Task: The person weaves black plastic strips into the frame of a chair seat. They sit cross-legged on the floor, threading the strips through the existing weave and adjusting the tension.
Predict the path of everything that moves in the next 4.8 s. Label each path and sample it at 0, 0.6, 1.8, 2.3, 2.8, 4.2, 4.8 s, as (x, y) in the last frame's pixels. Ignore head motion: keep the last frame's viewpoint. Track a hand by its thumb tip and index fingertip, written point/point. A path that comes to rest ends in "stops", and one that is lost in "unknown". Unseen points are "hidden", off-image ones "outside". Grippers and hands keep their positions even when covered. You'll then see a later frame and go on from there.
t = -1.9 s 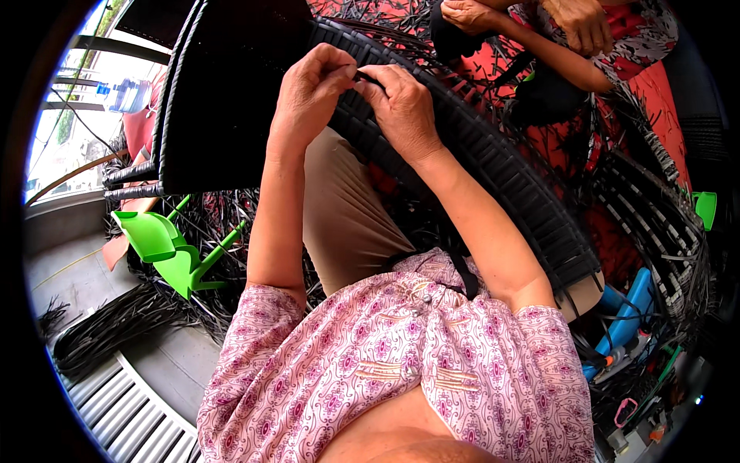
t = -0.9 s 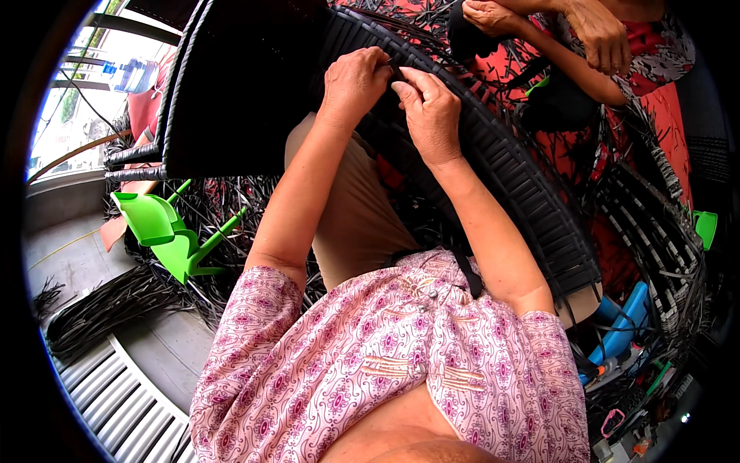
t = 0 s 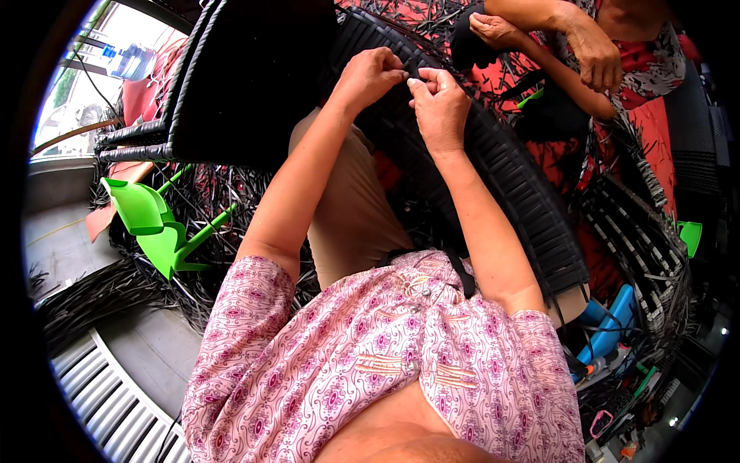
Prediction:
black woven chair panel: (472, 150) (472, 150) (472, 150) (469, 156) (500, 162) (527, 226) (527, 226)
black plastic strip: (410, 76) (408, 76) (396, 68) (367, 47) (399, 77) (470, 229) (477, 206)
left hand: (402, 76)/(394, 68) (404, 73)/(402, 67) (391, 57)/(388, 60) (358, 38)/(352, 40) (387, 71)/(379, 74) (461, 234)/(461, 227) (460, 201)/(451, 184)
right hand: (412, 80)/(419, 76) (415, 82)/(418, 80) (398, 76)/(413, 60) (541, 182)/(552, 182) (591, 180)/(592, 193) (476, 235)/(480, 226) (496, 213)/(490, 207)

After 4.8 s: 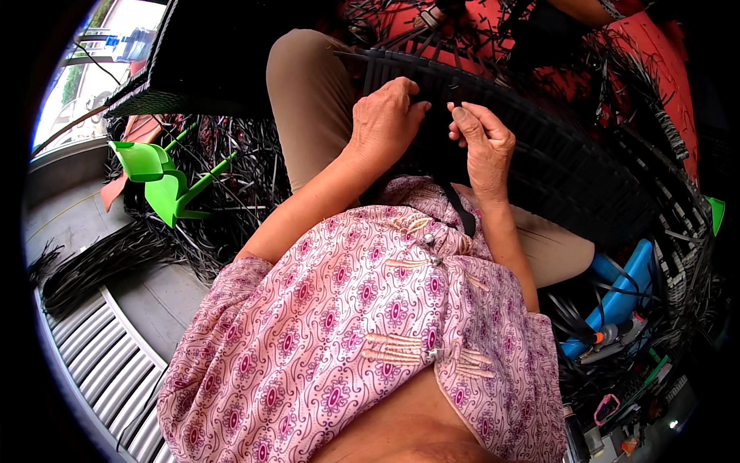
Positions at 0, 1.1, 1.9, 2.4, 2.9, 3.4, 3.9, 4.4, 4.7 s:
black plastic strip: (439, 106) (428, 105) (410, 111) (382, 113) (403, 94) (396, 91) stops
left hand: (424, 105)/(410, 87) (420, 105)/(415, 87) (397, 110)/(391, 105) (374, 119)/(370, 113) (389, 93)/(377, 87) (387, 93)/(379, 84) (386, 97)/(385, 79) stops
right hand: (457, 108)/(453, 105) (439, 110)/(439, 103) (428, 122)/(433, 106) (395, 120)/(397, 105) (413, 104)/(418, 104) (407, 93)/(412, 93) stops

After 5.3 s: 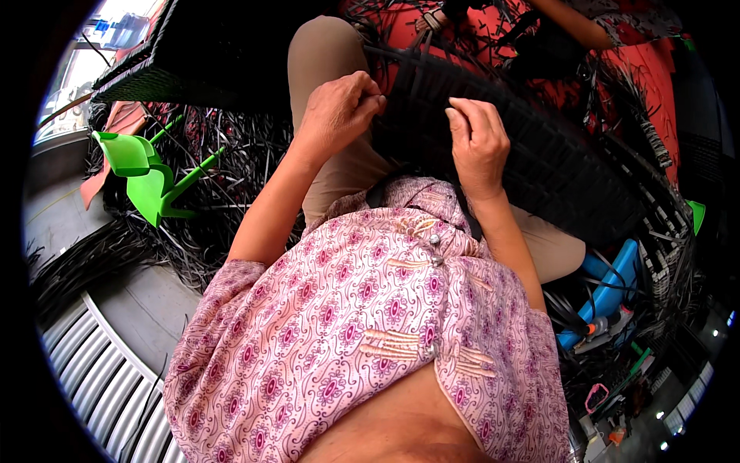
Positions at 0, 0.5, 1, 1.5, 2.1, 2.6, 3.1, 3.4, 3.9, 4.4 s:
black woven chair panel: (515, 137) (515, 141) (516, 145) (526, 161) (531, 156) (513, 154) (513, 145) (508, 96) (480, 89) (468, 92)
black plastic strip: (391, 102) (383, 99) hidden hidden hidden hidden hidden hidden hidden (566, 216)
left hand: (381, 98)/(371, 93) (373, 96)/(362, 96) (386, 95)/(379, 72) (381, 86)/(373, 83) (377, 86)/(370, 82) (378, 84)/(373, 85) (381, 40)/(377, 51) outside outside outside
right hand: (452, 111)/(455, 104) (455, 135)/(458, 121) (439, 138)/(451, 113) (460, 158)/(472, 135) (462, 164)/(474, 148) (606, 224)/(614, 227) (629, 224)/(628, 221) (606, 207)/(619, 209) (572, 222)/(592, 225) (571, 222)/(579, 223)

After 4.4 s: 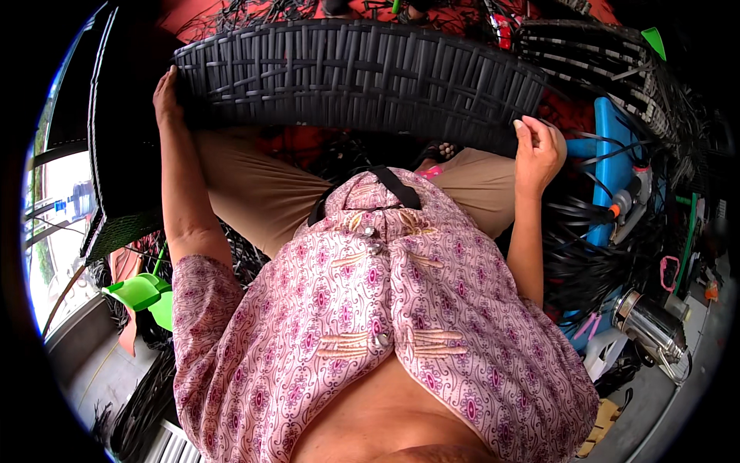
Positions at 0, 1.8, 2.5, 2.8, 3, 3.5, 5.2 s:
black plastic strip: (509, 120) (494, 119) (605, 139) (705, 192) hidden hidden hidden
left hand: (174, 68)/(175, 69) (179, 96)/(172, 93) (179, 98)/(176, 96) (175, 99)/(174, 95) (170, 98)/(170, 94) (179, 94)/(179, 92) (183, 93)/(183, 91)
right hand: (517, 123)/(526, 117) (503, 121)/(510, 129) (637, 159)/(636, 168) (732, 232)/(731, 230) unknown

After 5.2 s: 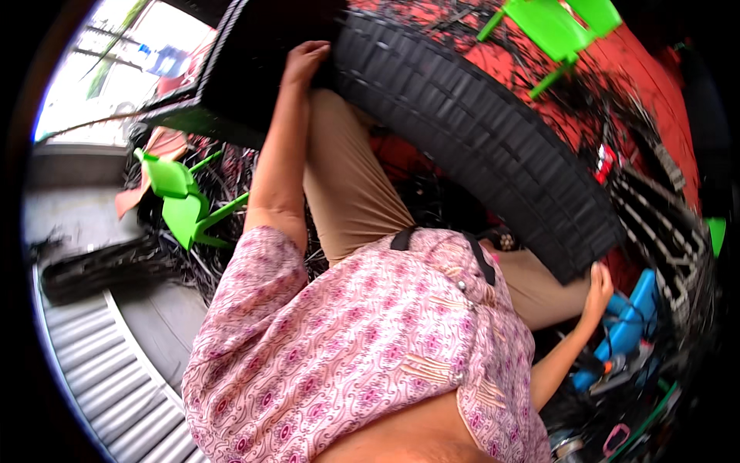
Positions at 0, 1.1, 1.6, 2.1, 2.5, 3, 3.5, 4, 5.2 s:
black plastic strip: hidden hidden (579, 300) (397, 203) (389, 206) (380, 203) (534, 295) (540, 290) hidden
black plastic strip: hidden hidden hidden hidden hidden (507, 354) (596, 393) (554, 277) (563, 307)
left hand: (328, 45)/(329, 43) (543, 38)/(551, 26) (613, 217)/(609, 223) (320, 15)/(345, 25) (345, 26)/(363, 41) (427, 42)/(434, 53) (593, 207)/(593, 225) (592, 200)/(600, 209) (572, 231)/(560, 268)

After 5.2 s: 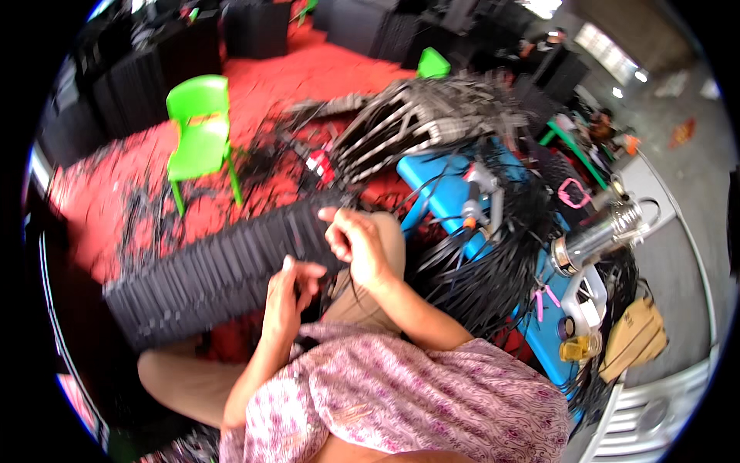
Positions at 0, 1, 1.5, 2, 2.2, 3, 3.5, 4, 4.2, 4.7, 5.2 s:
black plastic strip: (350, 284) (333, 282) (370, 273) (381, 233) (384, 219) (381, 272) (289, 336) (272, 326) (281, 330) (337, 310) (342, 311)
left hand: (285, 260)/(320, 277) (309, 261)/(328, 280) (308, 265)/(309, 264) (298, 290)/(298, 296) (279, 288)/(293, 298) (260, 306)/(263, 313) (255, 314)/(253, 320) (242, 317)/(248, 323) (270, 327)/(273, 334) (329, 323)/(333, 315) (322, 302)/(324, 300)
right hand: (342, 213)/(322, 220) (317, 252)/(314, 252) (379, 197)/(374, 205) unknown

